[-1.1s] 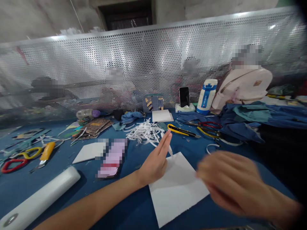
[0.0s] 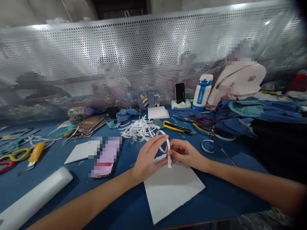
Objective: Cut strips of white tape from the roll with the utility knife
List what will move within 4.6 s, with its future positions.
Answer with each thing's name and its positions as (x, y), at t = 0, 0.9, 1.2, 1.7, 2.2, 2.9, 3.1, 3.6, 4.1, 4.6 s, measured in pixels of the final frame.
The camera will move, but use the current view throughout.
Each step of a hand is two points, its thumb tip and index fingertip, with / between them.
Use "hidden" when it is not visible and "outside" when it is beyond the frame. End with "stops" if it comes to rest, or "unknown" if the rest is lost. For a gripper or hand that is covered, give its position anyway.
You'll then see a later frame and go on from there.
white tape roll: (163, 147) (164, 144) (166, 143) (182, 128) (169, 160) (166, 158) (166, 159) (165, 160) (165, 161) (163, 165)
left hand: (171, 159)/(169, 138) (177, 164)/(174, 150) (177, 164)/(176, 154) (173, 168)/(177, 169) (180, 189)/(178, 193) (181, 198)/(185, 196) (182, 199)/(186, 196) (179, 200)/(189, 197) (180, 200)/(190, 196) (182, 201)/(189, 197)
right hand: (167, 153)/(168, 154) (170, 153)/(171, 155) (172, 147)/(172, 153) (178, 144)/(178, 143) (182, 174)/(178, 168) (181, 178)/(176, 166) (181, 178)/(175, 166) (179, 178)/(174, 167) stops

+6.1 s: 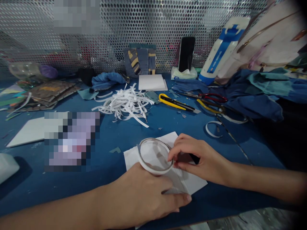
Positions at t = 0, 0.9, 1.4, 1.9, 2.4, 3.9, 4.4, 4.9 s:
white tape roll: (155, 156) (156, 157) (155, 157) (155, 157) (156, 151) (156, 125) (155, 119) (153, 120)
left hand: (181, 204)/(187, 199) (177, 206)/(188, 199) (178, 206)/(189, 199) (179, 195)/(179, 173) (179, 214)/(191, 195) (172, 199)/(183, 184) (162, 158)/(166, 146) (160, 156)/(162, 145)
right hand: (177, 163)/(169, 163) (177, 162)/(169, 163) (177, 161)/(170, 164) (177, 161)/(171, 164) (173, 160)/(170, 164) (159, 141)/(160, 141) (158, 134)/(158, 135) (157, 135)/(161, 137)

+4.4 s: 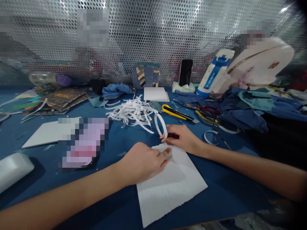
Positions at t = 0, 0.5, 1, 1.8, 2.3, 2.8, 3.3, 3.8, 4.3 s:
white tape roll: (161, 127) (159, 127) (164, 125) (169, 127) (167, 128) (161, 128) stops
yellow and black utility knife: (178, 114) (178, 114) (178, 114) (178, 114) (190, 94) (201, 122) (203, 125) (204, 127) (209, 137)
left hand: (167, 161)/(170, 151) (165, 159)/(167, 150) (160, 151)/(165, 147) (171, 155)/(184, 137) (169, 156)/(182, 137) (165, 152)/(174, 134) (166, 152)/(174, 135) stops
right hand: (163, 139)/(163, 141) (162, 140)/(166, 143) (165, 137)/(164, 137) (182, 117)/(184, 113) (190, 106)/(192, 105) (187, 133)/(191, 129) (184, 135)/(187, 131) (183, 136)/(183, 134) (180, 146)/(182, 145)

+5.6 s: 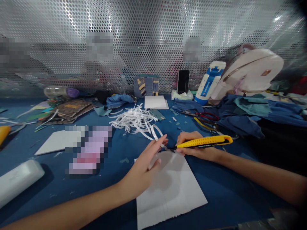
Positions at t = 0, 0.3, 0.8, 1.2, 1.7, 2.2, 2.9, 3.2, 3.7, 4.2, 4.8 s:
yellow and black utility knife: (203, 142) (204, 145) (205, 145) (206, 147) (208, 145) (208, 148) (207, 145) (205, 146) (206, 144) (206, 145) (205, 142)

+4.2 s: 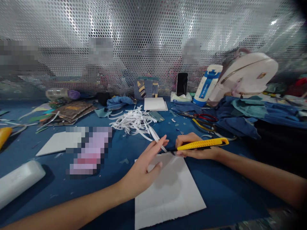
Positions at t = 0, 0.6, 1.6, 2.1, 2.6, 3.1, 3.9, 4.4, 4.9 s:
white tape roll: (154, 135) (152, 136) (152, 137) (153, 139) (150, 141) (149, 141) (148, 139) (149, 141) (155, 144)
yellow and black utility knife: (201, 144) (200, 142) (200, 143) (205, 118) (185, 133) (190, 132) stops
left hand: (166, 161)/(166, 136) (164, 158)/(167, 136) (164, 159)/(167, 135) (162, 157)/(164, 132) (159, 154)/(159, 130) (158, 154)/(159, 130) (156, 157)/(158, 130) (156, 158)/(160, 129) (161, 159)/(162, 130)
right hand: (177, 155)/(182, 154) (177, 153)/(181, 153) (176, 150)/(182, 150) (185, 123)/(192, 138) (183, 136)/(190, 134) (172, 153)/(172, 151) (140, 108)/(136, 111) (163, 138)/(158, 143) (163, 156)/(163, 159)

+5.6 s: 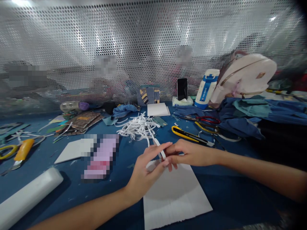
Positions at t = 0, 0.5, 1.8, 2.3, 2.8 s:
white tape roll: (157, 148) (156, 144) (168, 120) (165, 122) (168, 119)
left hand: (168, 161)/(170, 145) (175, 170)/(176, 152) (174, 169)/(177, 171) (172, 168)/(176, 170) (168, 162)/(173, 165)
right hand: (165, 162)/(169, 169) (164, 164)/(160, 165) (166, 135)/(168, 133) (168, 131)/(166, 133) (169, 128)/(168, 129)

